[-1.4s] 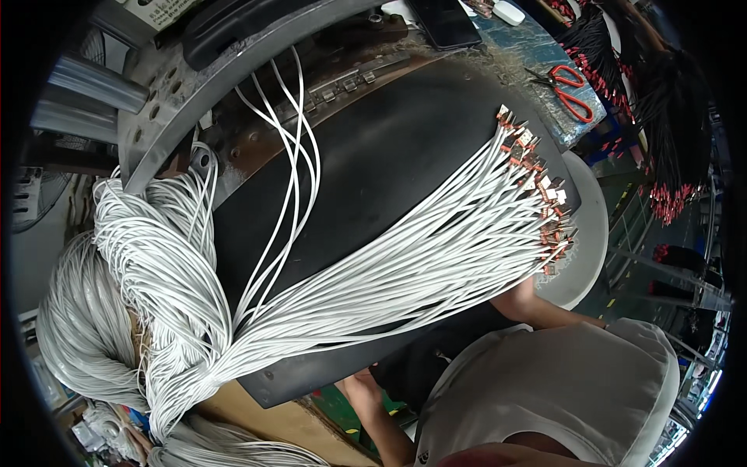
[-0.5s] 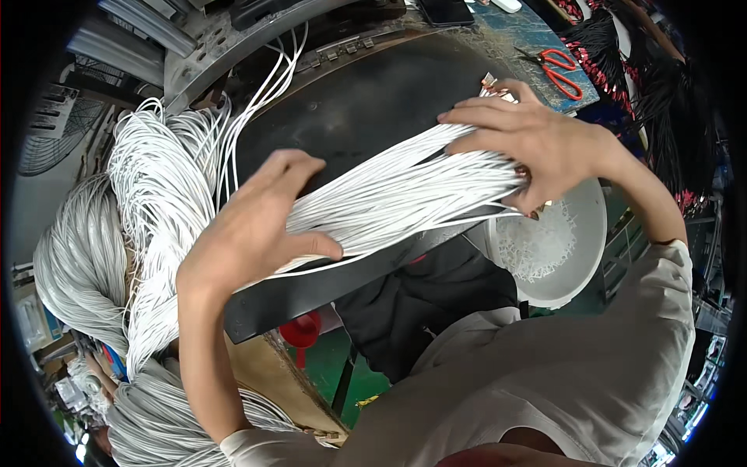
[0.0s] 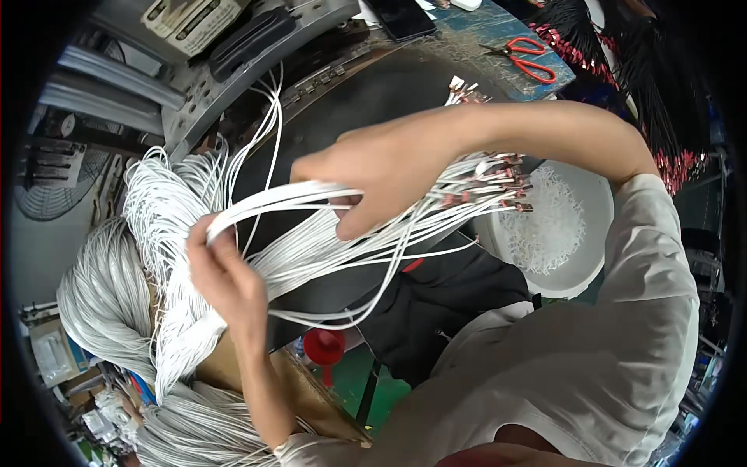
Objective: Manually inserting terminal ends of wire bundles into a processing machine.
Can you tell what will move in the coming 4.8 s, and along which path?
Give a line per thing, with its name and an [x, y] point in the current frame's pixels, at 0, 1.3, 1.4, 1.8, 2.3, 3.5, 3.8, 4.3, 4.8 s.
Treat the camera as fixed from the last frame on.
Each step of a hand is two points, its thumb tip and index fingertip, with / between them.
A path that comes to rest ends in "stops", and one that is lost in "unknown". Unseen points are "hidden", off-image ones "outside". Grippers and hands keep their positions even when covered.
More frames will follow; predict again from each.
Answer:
metal connector jig bar: [313, 84] [313, 84] [313, 84] [299, 94] [320, 89] [331, 108] [332, 122] [347, 106] [351, 105]
bunch of four white USB cables: [259, 134] [259, 134] [259, 134] [259, 134] [259, 134] [259, 134] [259, 134] [259, 134] [252, 75]
bunch of four white USB cables: [280, 198] [453, 113] [424, 133] [356, 187] [368, 193] [369, 187] [376, 190] [389, 154] [389, 154]
left hand: [232, 228]/[228, 218] [469, 105]/[472, 124] [431, 84]/[447, 99] [352, 136]/[358, 135] [364, 133]/[361, 135] [337, 129]/[354, 142] [337, 127]/[361, 146] [319, 119]/[303, 121] [289, 72]/[279, 81]
right hand: [356, 224]/[338, 193] [415, 11]/[395, 43] [367, 15]/[351, 51] [341, 94]/[337, 70] [339, 86]/[341, 101] [356, 126]/[347, 112] [359, 129]/[346, 112] [344, 75]/[325, 57] [273, 30]/[266, 18]

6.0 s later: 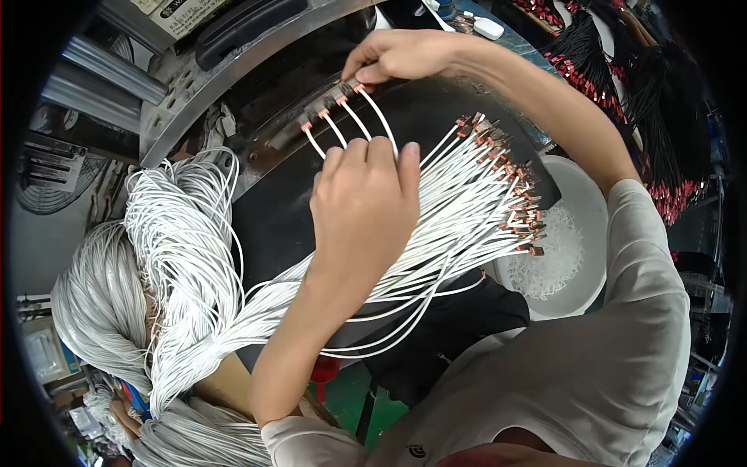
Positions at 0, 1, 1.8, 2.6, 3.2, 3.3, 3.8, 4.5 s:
bunch of four white USB cables: [356, 140] [291, 148] [291, 148] [241, 173] [270, 180] stops
bunch of four white USB cables: hidden hidden hidden hidden [325, 257] [320, 218] [391, 176] [384, 230]
left hand: [405, 151]/[381, 166] [376, 327]/[353, 273] [330, 354]/[320, 346] [288, 208]/[276, 187] [302, 269]/[296, 252] [266, 261]/[261, 246] [270, 237]/[288, 232] [390, 155]/[398, 154]
right hand: [357, 80]/[344, 77] [498, 309]/[462, 305] [514, 246]/[487, 233] [449, 288]/[438, 270] [432, 185]/[405, 155] [382, 215]/[359, 191] [491, 115]/[467, 113] [353, 107]/[359, 75]

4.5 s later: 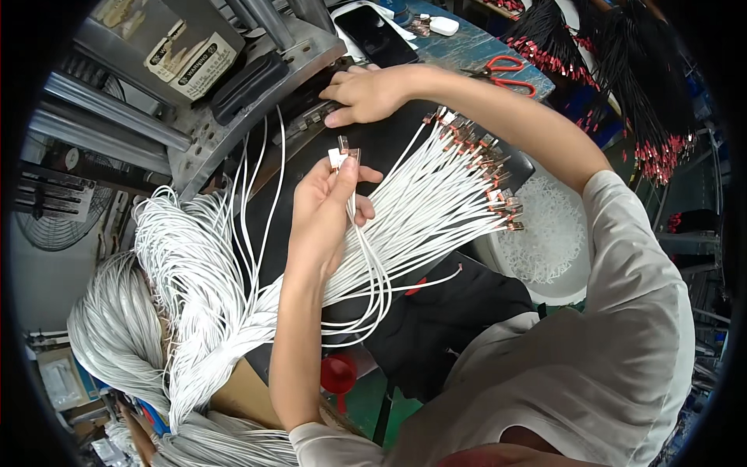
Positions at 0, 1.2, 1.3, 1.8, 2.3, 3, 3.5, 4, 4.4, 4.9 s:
metal connector jig bar: hidden hidden hidden hidden hidden hidden hidden [296, 84] [293, 134] [317, 115]
metal connector jig bar: [308, 119] [313, 145] [311, 152] [316, 161] [319, 151] [318, 157] [320, 153] [320, 153] [320, 153] [314, 157]
bunch of four white USB cables: [254, 193] [254, 193] [254, 193] [254, 193] [254, 193] [254, 193] [253, 132] [167, 254] hidden hidden
bunch of four white USB cables: [355, 222] [358, 234] [359, 232] [365, 230] [367, 227] [362, 198] [362, 198] [362, 198] [362, 198] [348, 173]
left hand: [355, 158]/[366, 157] [352, 187]/[355, 186] [351, 183]/[355, 183] [334, 178]/[344, 177] [349, 196]/[346, 185] [331, 188]/[314, 181] [294, 123]/[276, 127] [158, 254]/[163, 252] [308, 229]/[282, 206] [395, 178]/[367, 183]
right hand: [325, 123]/[328, 94] [335, 138]/[339, 152] [334, 147]/[337, 156] [348, 177]/[340, 167] [351, 165]/[340, 150] [342, 130]/[320, 110] [288, 67]/[281, 57] [349, 73]/[347, 61] [346, 118]/[339, 110] [355, 132]/[344, 129]

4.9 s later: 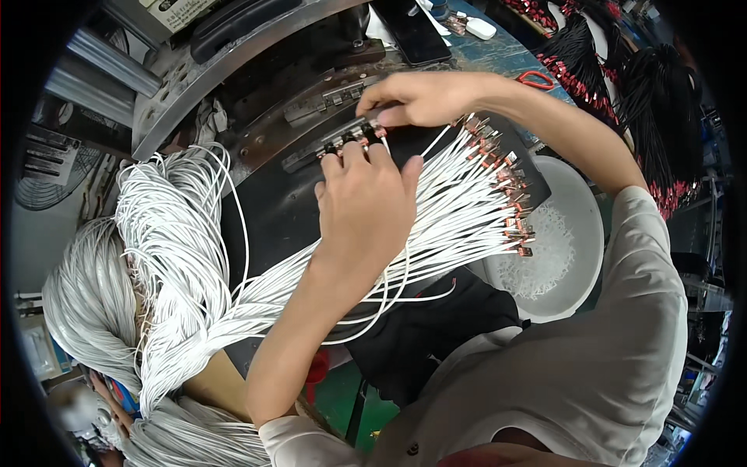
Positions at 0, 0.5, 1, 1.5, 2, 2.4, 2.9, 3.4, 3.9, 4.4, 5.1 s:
bunch of four white USB cables: [368, 163] [278, 92] [284, 92] [295, 153] stops
bunch of four white USB cables: hidden hidden hidden hidden hidden hidden hidden hidden hidden [345, 202] [421, 143]
left hand: [418, 178]/[386, 178] [309, 84]/[299, 102] [318, 81]/[295, 100] [360, 395]/[388, 356] [328, 349]/[318, 337] [351, 339]/[333, 325] [408, 350]/[406, 340] [390, 307]/[383, 291] [393, 344]/[390, 326] [307, 232]/[305, 219] [432, 147]/[442, 157]
right hand: [380, 119]/[367, 114] [283, 20]/[282, 18] [277, 48]/[262, 35] [513, 338]/[493, 341] [507, 246]/[482, 239] [482, 263]/[466, 259] [455, 256]/[448, 234] [416, 185]/[416, 171] [410, 214]/[425, 192] [386, 174]/[391, 164] [415, 57]/[403, 85]

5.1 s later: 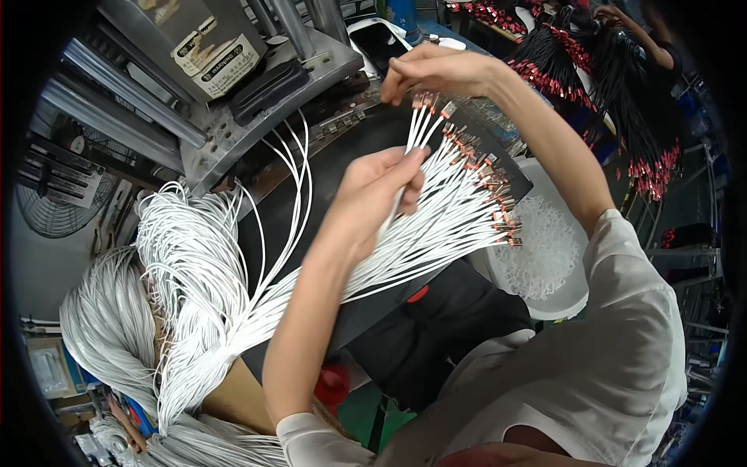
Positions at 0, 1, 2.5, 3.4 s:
metal connector jig bar: [341, 120] [332, 141] [339, 153] [366, 156]
bunch of four white USB cables: [298, 187] [298, 187] [298, 187] [281, 130]
bunch of four white USB cables: [409, 158] [373, 232] [385, 231] [404, 198]
left hand: [415, 157]/[426, 166] [370, 180]/[366, 181] [359, 175]/[367, 187] [312, 129]/[297, 135]
right hand: [392, 83]/[387, 109] [348, 137]/[353, 155] [361, 160]/[357, 155] [296, 78]/[284, 67]

